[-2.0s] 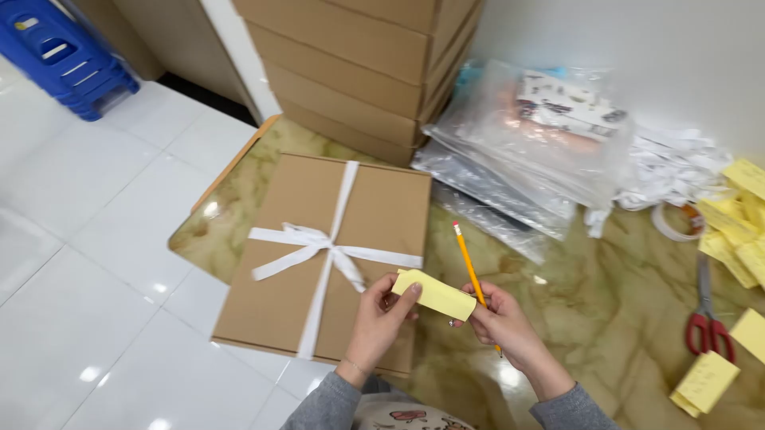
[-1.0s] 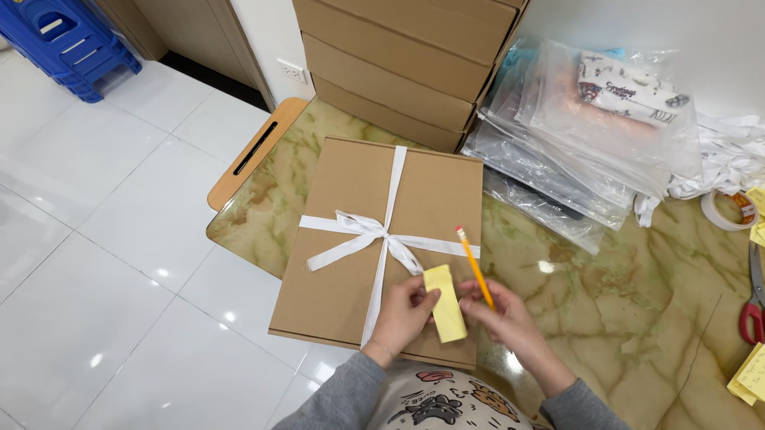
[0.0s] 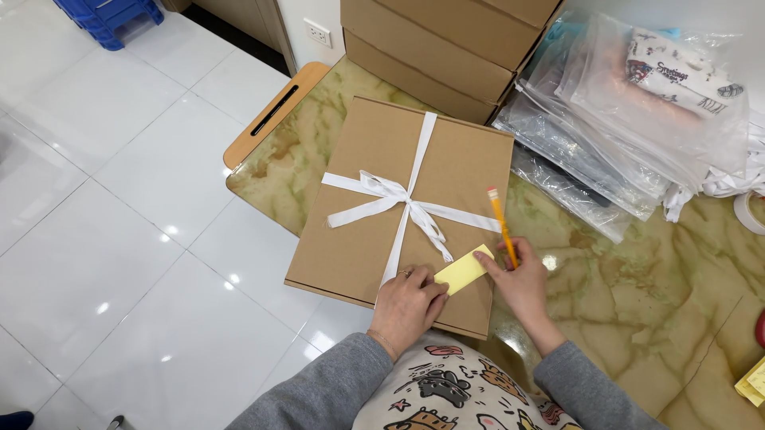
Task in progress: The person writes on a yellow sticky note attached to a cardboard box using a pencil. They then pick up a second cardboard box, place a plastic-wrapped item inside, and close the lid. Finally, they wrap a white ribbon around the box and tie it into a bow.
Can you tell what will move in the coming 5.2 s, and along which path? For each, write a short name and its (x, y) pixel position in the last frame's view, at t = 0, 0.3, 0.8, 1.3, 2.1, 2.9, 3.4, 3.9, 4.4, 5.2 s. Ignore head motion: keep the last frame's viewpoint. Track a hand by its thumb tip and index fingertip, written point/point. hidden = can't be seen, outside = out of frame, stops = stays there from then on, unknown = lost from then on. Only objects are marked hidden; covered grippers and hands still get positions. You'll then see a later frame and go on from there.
yellow sticky note: (464, 270) (461, 273) (438, 283) (454, 265) (453, 265) (454, 265) (454, 266) (454, 266) (455, 267) (445, 283)
orange pencil with pink eraser: (507, 239) (534, 249) (518, 285) (506, 279) (503, 279) (505, 277) (503, 278) (505, 280) (506, 283) (520, 273)
left hand: (443, 295)/(443, 292) (444, 294)/(442, 286) (438, 291)/(427, 288) (434, 293)/(414, 274) (434, 295)/(416, 280) (434, 295)/(416, 280) (435, 294)/(417, 280) (434, 296)/(417, 280) (434, 296)/(417, 280) (435, 295)/(431, 283)
right hand: (477, 256)/(498, 253) (513, 229)/(481, 260) (444, 264)/(457, 275) (436, 261)/(453, 281) (435, 262)/(452, 284) (441, 261)/(457, 284) (441, 260)/(457, 284) (444, 260)/(460, 284) (447, 258)/(461, 284) (446, 257)/(464, 275)

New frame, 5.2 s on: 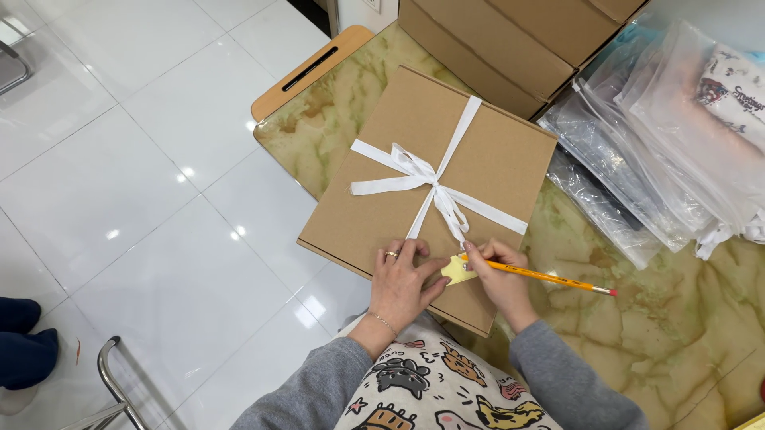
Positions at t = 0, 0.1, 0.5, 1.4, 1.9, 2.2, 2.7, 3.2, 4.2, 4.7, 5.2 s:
right hand: (465, 245)/(479, 266) (464, 247)/(477, 270) (465, 248)/(476, 271) (471, 246)/(482, 271) (472, 246)/(484, 272) (473, 246)/(483, 271) (480, 244)/(487, 270) (480, 247)/(487, 272) (483, 247)/(491, 272) stops

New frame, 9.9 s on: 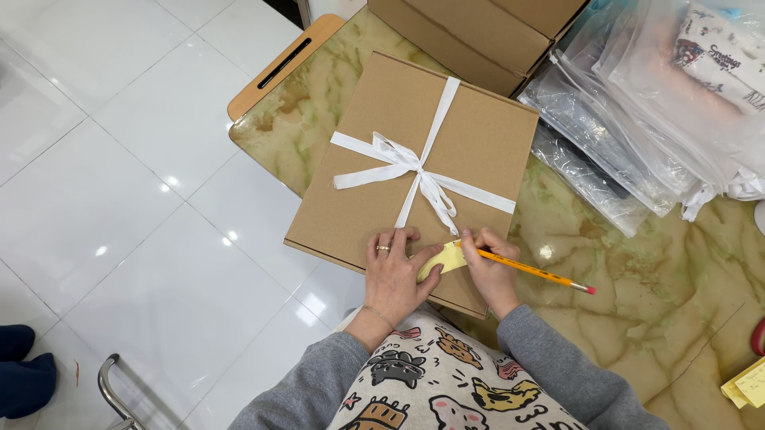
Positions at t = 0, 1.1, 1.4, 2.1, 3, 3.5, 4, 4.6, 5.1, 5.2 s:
yellow sticky note: (447, 258) (453, 259) (462, 248) stops
right hand: (467, 232)/(474, 258) (456, 219)/(468, 222) (447, 250)/(463, 268) (445, 254)/(460, 275) (457, 246)/(471, 272) (454, 250)/(466, 271) (455, 249)/(469, 272) (461, 248)/(474, 272) stops

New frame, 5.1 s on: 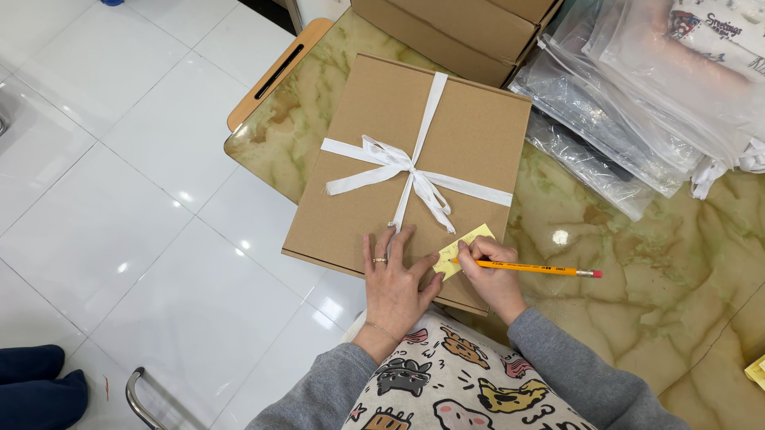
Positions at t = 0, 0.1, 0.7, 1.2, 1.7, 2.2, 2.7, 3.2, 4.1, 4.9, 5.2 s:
yellow sticky note: (463, 250) (463, 249) (461, 250) (458, 252) (450, 253) stops
orange pencil with pink eraser: (525, 266) (526, 268) (541, 258) (561, 246) (524, 274) (519, 269) (518, 269) (519, 270) (522, 272) (538, 277) (527, 262)
right hand: (462, 246)/(478, 270) (462, 244)/(476, 269) (471, 240)/(486, 263) (507, 208)/(511, 219) (451, 247)/(468, 270) (450, 247)/(466, 268) (451, 247)/(465, 267) (451, 245)/(467, 269) (456, 242)/(471, 269) (470, 230)/(481, 260) (458, 238)/(472, 263)

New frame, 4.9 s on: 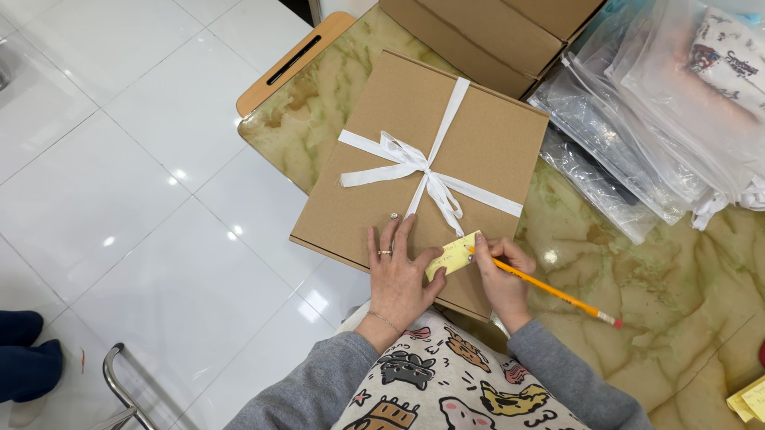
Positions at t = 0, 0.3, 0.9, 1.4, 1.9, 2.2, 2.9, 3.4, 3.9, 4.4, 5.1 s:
yellow sticky note: (453, 256) (452, 257) (453, 257) (453, 255) (452, 255) (451, 255) (451, 255) (454, 257) (469, 243) (474, 166) (434, 168)
orange pencil with pink eraser: (544, 287) (535, 271) (534, 272) (534, 272) (535, 272) (535, 271) (535, 271) (579, 247) (646, 226) stops
left hand: (443, 270)/(439, 254) (439, 270)/(438, 254) (438, 270)/(437, 254) (438, 270)/(436, 254) (438, 269)/(436, 253) (437, 268)/(435, 253) (437, 267)/(436, 252) (433, 267)/(423, 253) (446, 251)/(436, 245) (418, 182)/(416, 161) (420, 181)/(408, 150)
right hand: (478, 234)/(486, 265) (464, 242)/(476, 267) (468, 241)/(478, 268) (470, 240)/(480, 267) (471, 240)/(481, 267) (473, 239)/(483, 268) (470, 237)/(480, 265) (560, 259)/(563, 284) (494, 252)/(487, 234) (495, 167)/(499, 151) (439, 170)/(446, 152)

